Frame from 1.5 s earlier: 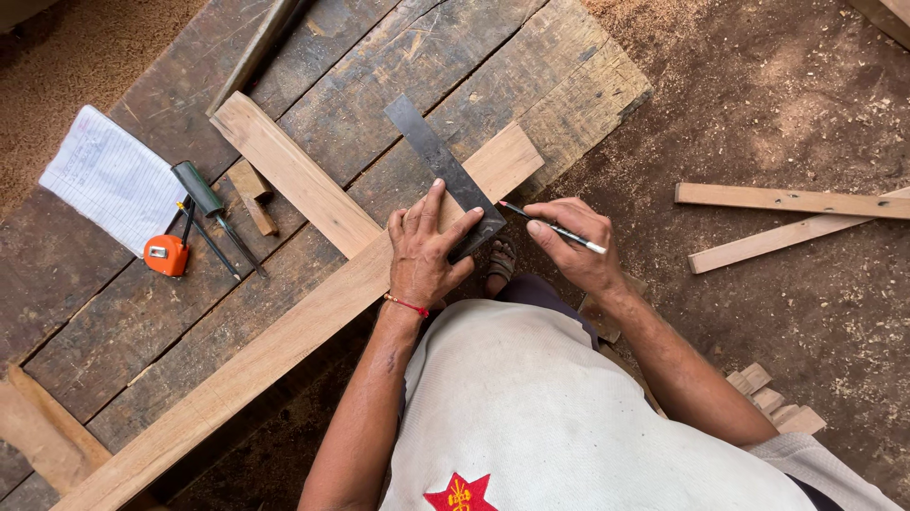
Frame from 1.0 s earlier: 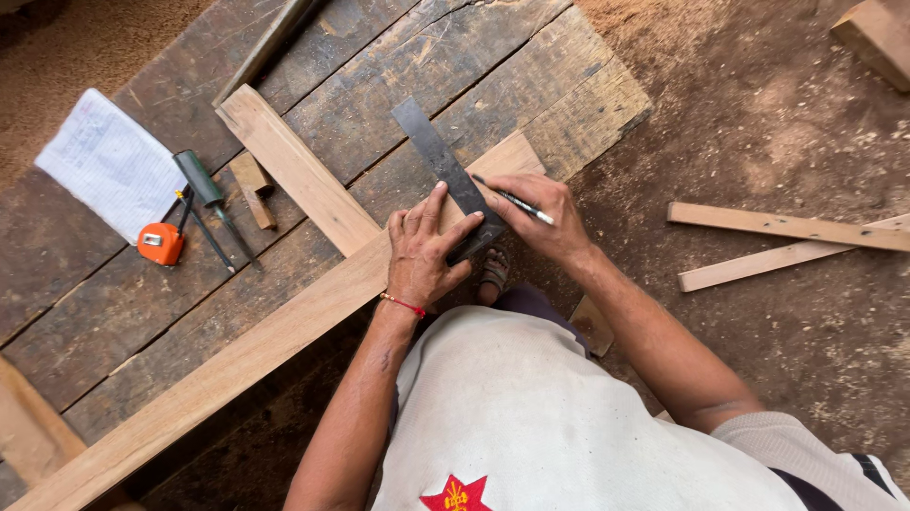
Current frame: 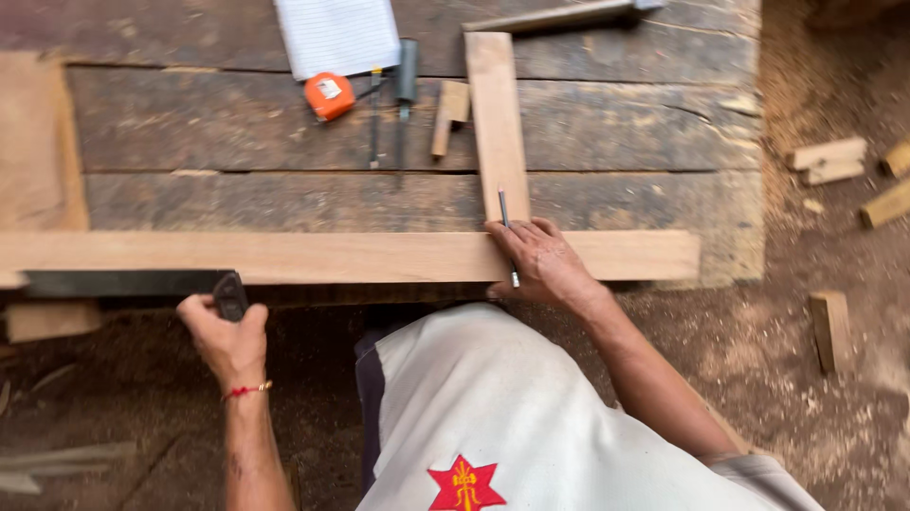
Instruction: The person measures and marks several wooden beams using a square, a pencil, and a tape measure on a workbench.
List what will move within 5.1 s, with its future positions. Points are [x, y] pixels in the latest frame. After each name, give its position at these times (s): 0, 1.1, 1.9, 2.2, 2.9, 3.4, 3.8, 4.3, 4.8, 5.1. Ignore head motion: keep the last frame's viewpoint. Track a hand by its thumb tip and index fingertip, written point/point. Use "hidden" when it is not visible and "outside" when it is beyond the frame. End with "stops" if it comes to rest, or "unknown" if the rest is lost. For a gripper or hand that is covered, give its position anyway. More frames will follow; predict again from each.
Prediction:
steel try square: [164, 285] [152, 293] [628, 242] [649, 220] stops
black pencil with white end: [508, 238] [516, 242] [767, 353] [743, 341] [705, 325] [701, 322] [702, 323] [698, 322] [690, 305] [699, 333]
long pale wooden beam: [320, 257] [312, 261] [371, 258] stops
left hand: [257, 301]/[215, 298] [281, 286]/[260, 283] [594, 308]/[629, 278] [608, 293]/[655, 275] [608, 300]/[648, 269] stops
right hand: [491, 292]/[494, 221] [488, 273]/[502, 243] [778, 346]/[764, 327] [741, 329]/[734, 316] [701, 316]/[697, 298] [695, 312]/[693, 296] [696, 313]/[692, 298] [693, 312]/[688, 297] [683, 294]/[679, 279] [690, 324]/[686, 310]

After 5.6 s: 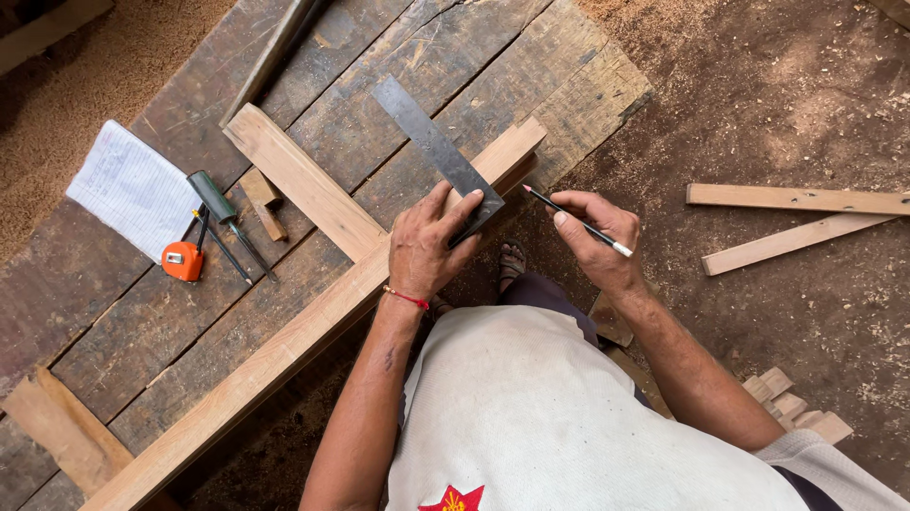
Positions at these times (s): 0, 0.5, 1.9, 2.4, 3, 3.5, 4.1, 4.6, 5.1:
steel try square: [441, 152] [443, 151] [442, 150] [444, 150] [348, 241] [199, 444] [164, 418] [159, 417] [155, 416]
black pencil with white end: [577, 221] [564, 224] [547, 217] [545, 204] [526, 286] [365, 404] [311, 438] [277, 442] [249, 452]
left hand: [475, 242]/[477, 196] [478, 241]/[478, 196] [476, 237]/[478, 193] [475, 237]/[479, 192] [398, 309]/[376, 277] [252, 490]/[233, 467] [204, 475]/[189, 453] stops
right hand: [558, 217]/[555, 201] [547, 221]/[542, 204] [530, 213]/[525, 196] [523, 200]/[517, 185] [508, 288]/[506, 270] [351, 411]/[350, 390] [298, 445]/[295, 423] [261, 444]/[255, 428] [227, 448]/[227, 437]

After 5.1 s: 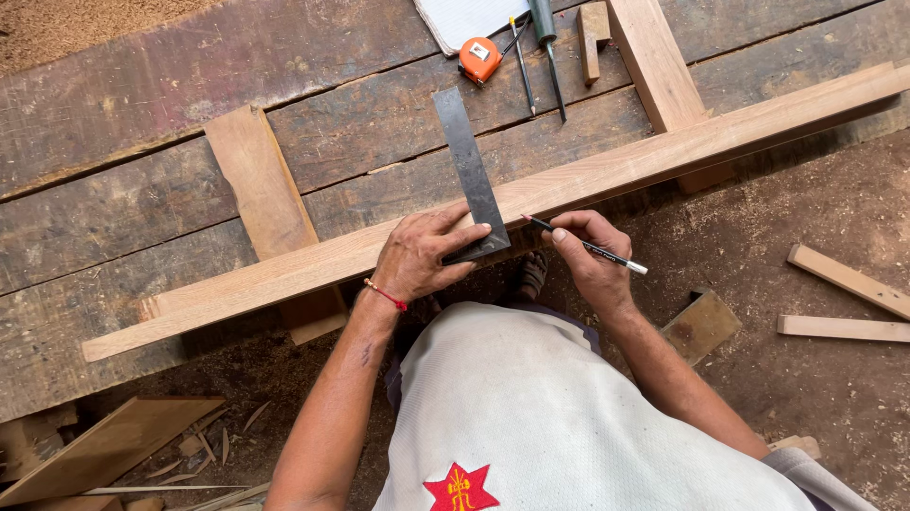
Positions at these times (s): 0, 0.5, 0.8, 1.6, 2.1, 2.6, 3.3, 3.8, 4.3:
steel try square: [472, 177] [473, 176] [474, 177] [475, 174] [505, 170] stops
black pencil with white end: [586, 244] [578, 253] [566, 257] [578, 266] [606, 259] [604, 257] [599, 255] [586, 251] [589, 253]
left hand: [470, 271]/[487, 230] [472, 271]/[487, 230] [471, 270]/[488, 229] [471, 267]/[488, 228] [502, 259]/[520, 220] stops
right hand: [559, 233]/[556, 224] [550, 240]/[545, 228] [538, 245]/[534, 231] [549, 257]/[546, 244] [576, 248]/[576, 235] [576, 246]/[576, 231] [571, 243]/[569, 228] [562, 244]/[561, 223] [563, 246]/[563, 224]

